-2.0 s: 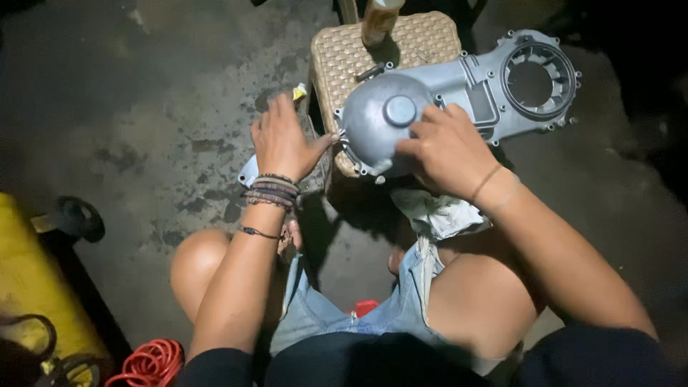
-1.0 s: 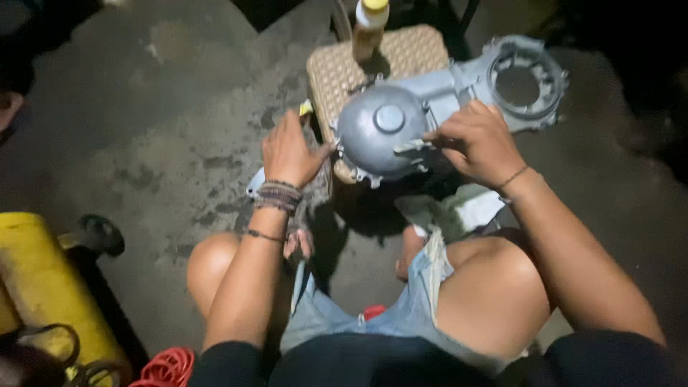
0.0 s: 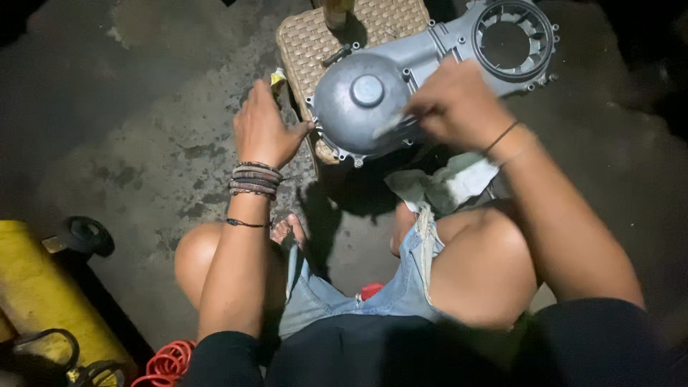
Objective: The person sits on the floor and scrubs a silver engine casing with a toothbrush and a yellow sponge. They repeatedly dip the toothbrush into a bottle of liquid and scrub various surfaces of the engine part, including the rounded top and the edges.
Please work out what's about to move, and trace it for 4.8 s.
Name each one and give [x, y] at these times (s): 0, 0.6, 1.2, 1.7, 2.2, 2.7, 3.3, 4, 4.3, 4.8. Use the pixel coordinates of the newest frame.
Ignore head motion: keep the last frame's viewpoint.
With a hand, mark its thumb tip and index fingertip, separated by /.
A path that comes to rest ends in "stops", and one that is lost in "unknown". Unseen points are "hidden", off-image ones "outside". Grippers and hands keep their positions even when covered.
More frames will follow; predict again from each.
toothbrush: [402, 120] [416, 90] [402, 101] [397, 102] [370, 112] [402, 74] [408, 81] [381, 107] [409, 104] [414, 120]
small yellow and white sponge: [277, 77] [278, 82] [279, 83] [277, 86] [280, 84] [298, 74] [348, 104] [347, 100] [302, 87] [292, 102]
left hand: [313, 124]/[271, 93] [310, 122]/[273, 98] [310, 122]/[275, 101] [309, 122]/[273, 102] [311, 127]/[275, 100] [305, 92]/[301, 83] [346, 112]/[344, 116] [345, 108]/[345, 116] [312, 109]/[293, 109] [310, 136]/[285, 118]
right hand: [423, 114]/[406, 115] [431, 89]/[420, 86] [423, 105]/[408, 98] [406, 99]/[405, 97] [400, 144]/[380, 119] [412, 80]/[407, 71] [421, 89]/[402, 81] [396, 107]/[369, 94] [423, 108]/[400, 82] [428, 127]/[407, 87]

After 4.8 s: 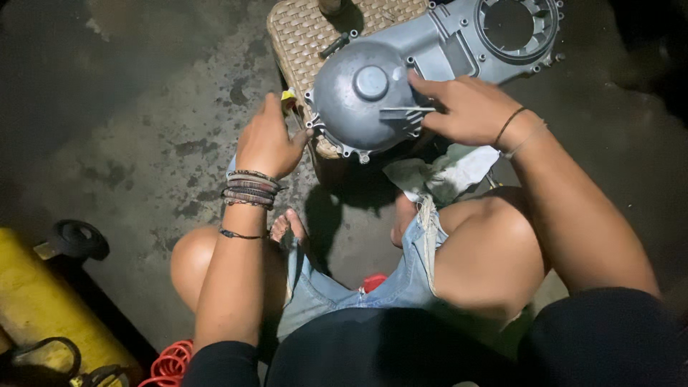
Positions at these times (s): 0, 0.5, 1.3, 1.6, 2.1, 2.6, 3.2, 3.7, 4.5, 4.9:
toothbrush: [417, 110] [415, 81] [429, 93] [427, 98] [411, 91] [409, 69] [402, 56] [401, 29] [416, 43] [414, 48]
small yellow and white sponge: [288, 96] [285, 92] [286, 92] [282, 91] [283, 88] [284, 85] stops
left hand: [309, 131]/[281, 113] [309, 121]/[279, 109] [309, 120]/[280, 110] [315, 122]/[278, 107] [312, 121]/[279, 110] [307, 122]/[281, 108] [309, 121]/[275, 92] [310, 120]/[276, 99] stops
right hand: [432, 117]/[409, 75] [431, 97]/[432, 97] [450, 128]/[436, 89] [443, 135]/[435, 98] [425, 122]/[414, 85] [427, 103]/[413, 58] [415, 86]/[407, 45] [423, 36]/[409, 23] [431, 72]/[418, 62] [438, 67]/[419, 57]

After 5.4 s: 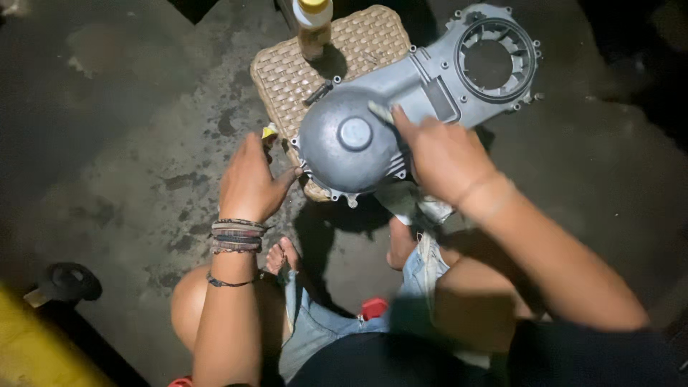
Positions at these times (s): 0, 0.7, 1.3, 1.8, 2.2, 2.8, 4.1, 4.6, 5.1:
toothbrush: [387, 116] [398, 136] [389, 111] [402, 130] [400, 139] [402, 135] [415, 148] [396, 179] [376, 189]
right hand: [420, 145]/[394, 115] [421, 174]/[402, 141] [405, 156]/[394, 114] [411, 173]/[407, 139] [410, 172]/[403, 139] [408, 178]/[402, 142] [422, 178]/[414, 148] [399, 203]/[398, 181] [380, 208]/[379, 187]

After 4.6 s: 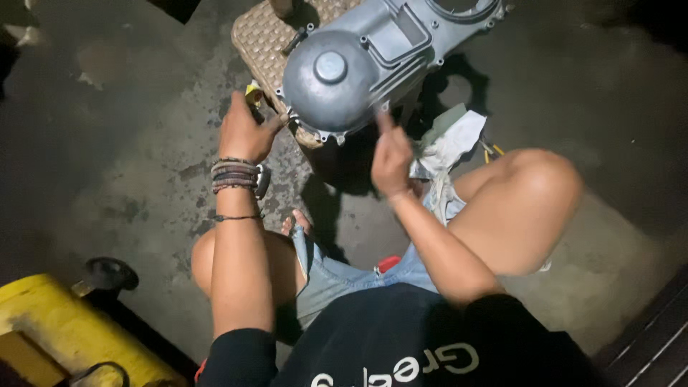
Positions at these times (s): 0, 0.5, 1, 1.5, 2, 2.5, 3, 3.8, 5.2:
toothbrush: [381, 113] [364, 130] [371, 127] [382, 120] [353, 140] [381, 115] [369, 127] [359, 123] [340, 122]
right hand: [388, 137]/[382, 115] [372, 149]/[367, 125] [375, 143]/[370, 134] [387, 129]/[376, 143] [355, 146]/[346, 171] [380, 121]/[364, 142] [368, 135]/[357, 161] [362, 134]/[357, 157] [346, 126]/[375, 130]

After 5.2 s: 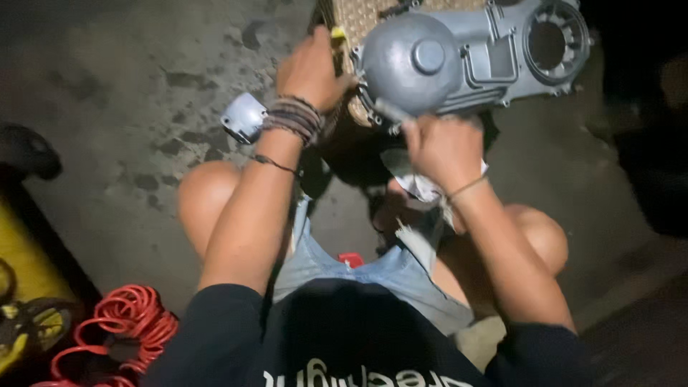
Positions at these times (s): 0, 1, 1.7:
left hand: [356, 76]/[326, 44] [361, 77]/[325, 42] [361, 79]/[321, 27]
right hand: [406, 122]/[427, 139] [395, 72]/[402, 79] [418, 104]/[444, 87]

